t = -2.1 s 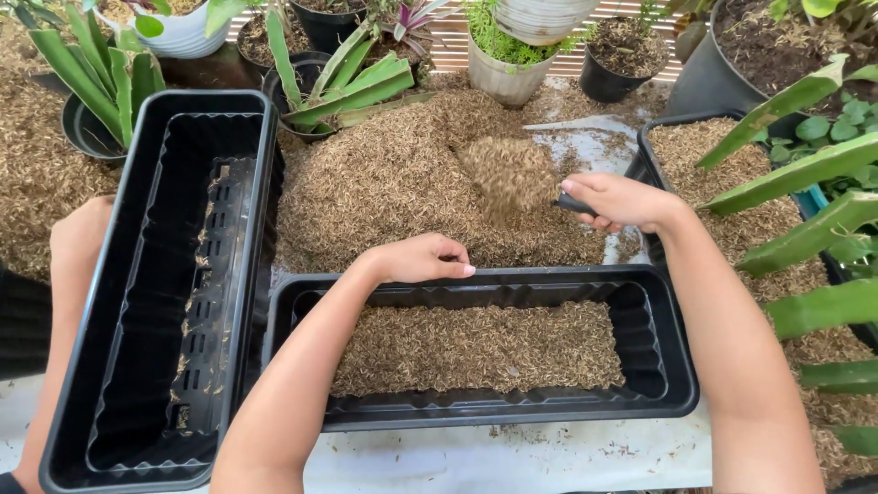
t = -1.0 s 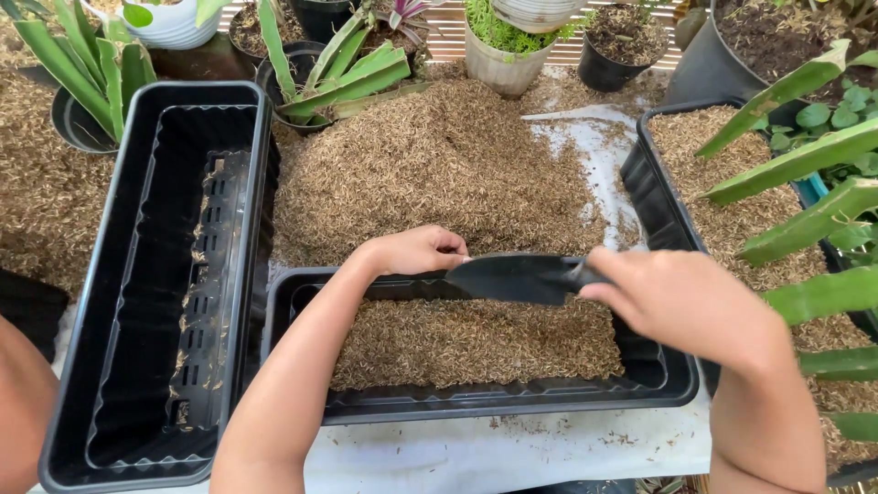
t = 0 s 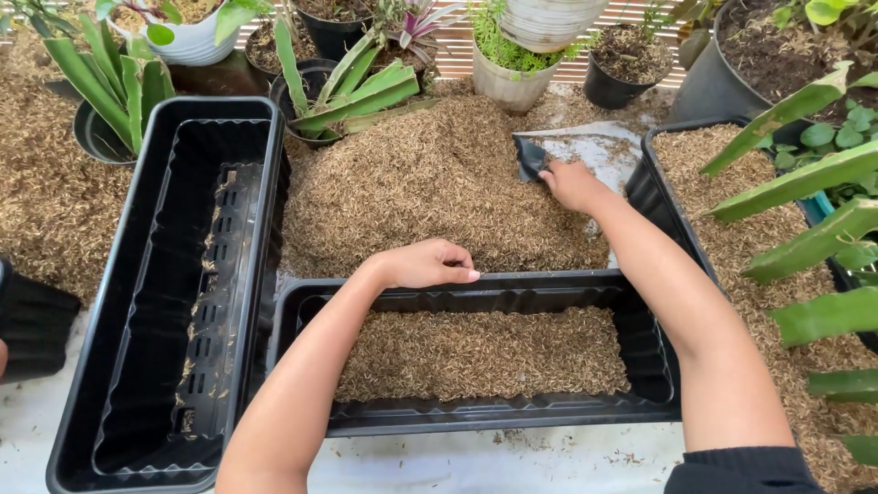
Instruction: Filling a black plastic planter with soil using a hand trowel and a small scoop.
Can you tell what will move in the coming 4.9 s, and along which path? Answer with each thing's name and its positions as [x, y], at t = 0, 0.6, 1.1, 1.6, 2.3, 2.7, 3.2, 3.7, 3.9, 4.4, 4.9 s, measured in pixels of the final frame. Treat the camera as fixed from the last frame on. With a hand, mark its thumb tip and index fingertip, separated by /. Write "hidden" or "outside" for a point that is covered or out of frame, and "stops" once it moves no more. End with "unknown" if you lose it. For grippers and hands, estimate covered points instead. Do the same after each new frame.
black hand trowel: [534, 162] [536, 185] [569, 218] [588, 289] [578, 144] [540, 155] [516, 162] [526, 183] [527, 174] [579, 218] [640, 334]
right hand: [539, 173]/[550, 180] [547, 179]/[548, 201] [600, 208]/[618, 243] [644, 298]/[632, 274] [585, 152]/[611, 161] [549, 174]/[563, 181] [525, 174]/[534, 192] [528, 173]/[534, 198] [546, 165]/[546, 191] [618, 208]/[642, 256] [690, 356]/[694, 333]

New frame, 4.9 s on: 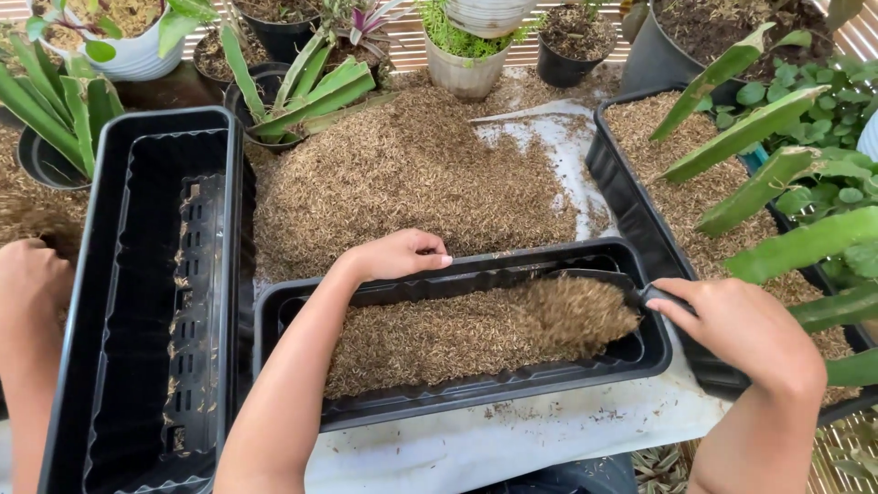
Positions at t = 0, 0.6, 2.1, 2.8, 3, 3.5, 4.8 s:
black hand trowel: [609, 295] [520, 317] [596, 299] [621, 279] [611, 286] [596, 296] [632, 281]
right hand: [655, 309]/[658, 288] [575, 316]/[575, 318] [574, 327]/[607, 265] [594, 295]/[644, 252] [580, 304]/[626, 260] [573, 318]/[616, 273] [607, 291]/[653, 247]

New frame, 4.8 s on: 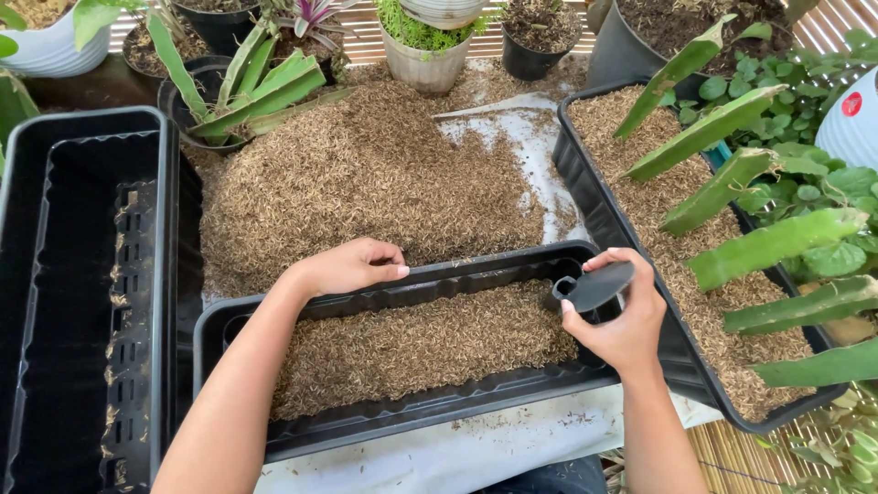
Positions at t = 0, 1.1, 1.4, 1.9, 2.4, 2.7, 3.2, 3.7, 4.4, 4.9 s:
black hand trowel: [593, 288] [608, 312] [605, 305] [618, 318] [634, 335] [619, 340] [593, 320] [583, 301] [596, 309] [609, 308]
right hand: [569, 299]/[613, 254] [586, 324]/[630, 276] [582, 313]/[631, 266] [584, 322]/[642, 279] [609, 349]/[659, 298] [597, 356]/[635, 299] [570, 334]/[613, 283] [555, 315]/[603, 277] [564, 321]/[614, 272] [578, 315]/[635, 268]

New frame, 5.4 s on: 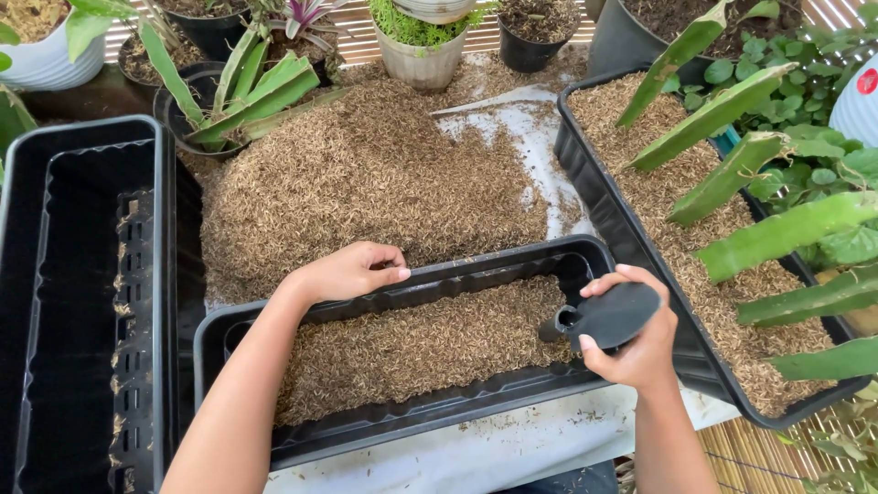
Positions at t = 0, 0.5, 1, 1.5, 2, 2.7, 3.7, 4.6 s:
black hand trowel: [604, 317] [599, 291] [571, 306] [570, 308] [578, 298] [591, 315] [581, 330] [578, 316]
right hand: [574, 332]/[619, 270] [574, 302]/[621, 266] [542, 326]/[590, 287] [540, 327]/[592, 288] [552, 315]/[603, 275] [563, 330]/[604, 265] [553, 355]/[585, 285] [546, 332]/[594, 284]

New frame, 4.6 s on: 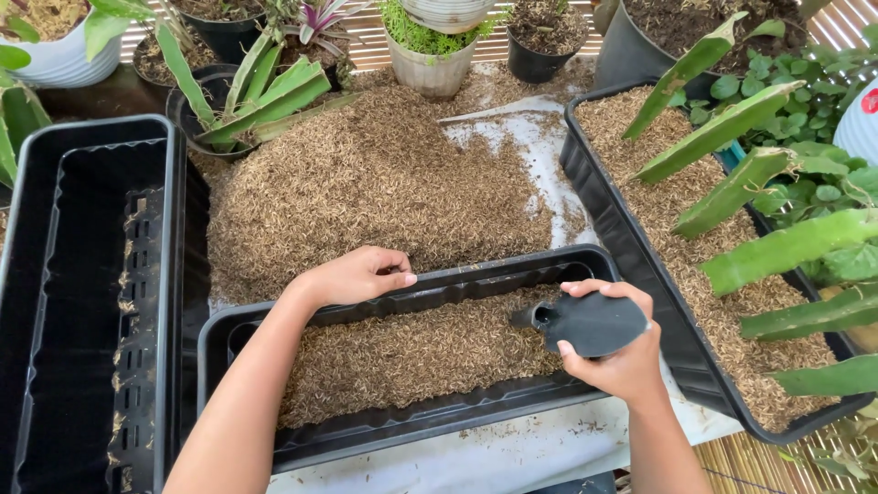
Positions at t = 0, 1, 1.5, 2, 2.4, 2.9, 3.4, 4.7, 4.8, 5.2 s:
black hand trowel: [583, 324] [588, 342] [588, 328] [592, 327] [592, 338] [585, 344] [588, 326] [535, 317] [546, 315] [556, 311]
right hand: [551, 339]/[600, 292] [570, 364]/[595, 299] [566, 348]/[603, 285] [568, 344]/[612, 285] [567, 359]/[604, 294] [568, 367]/[590, 294] [565, 348]/[608, 291] [515, 347]/[547, 292] [522, 341]/[557, 288] [536, 332]/[574, 282]

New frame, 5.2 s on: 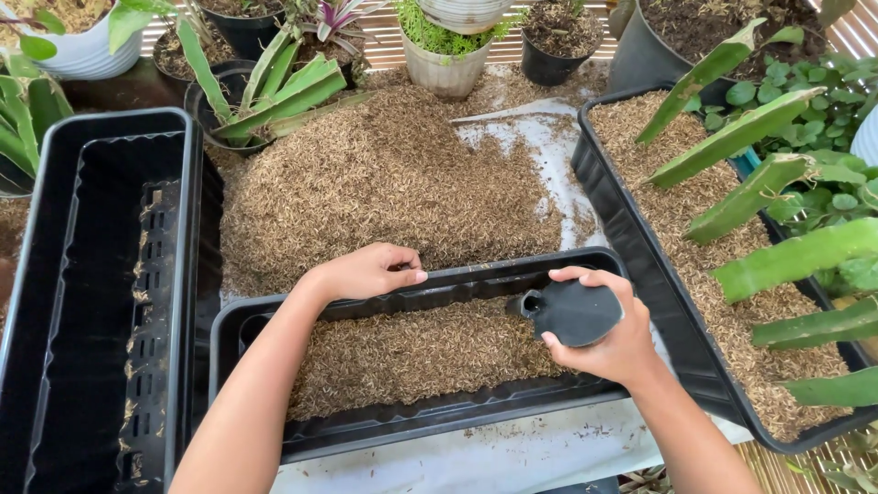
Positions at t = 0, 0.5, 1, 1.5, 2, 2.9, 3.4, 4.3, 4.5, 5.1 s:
black hand trowel: [565, 312] [571, 330] [569, 340] [572, 341] [581, 322] [583, 331] [577, 340] [555, 321] [561, 320] [564, 314]
right hand: [544, 333]/[584, 283] [545, 354]/[577, 294] [551, 371]/[571, 303] [556, 371]/[573, 302] [550, 344]/[591, 282] [562, 356]/[583, 288] [560, 375]/[574, 302] [534, 352]/[565, 296] [538, 349]/[572, 293] [544, 336]/[581, 284]

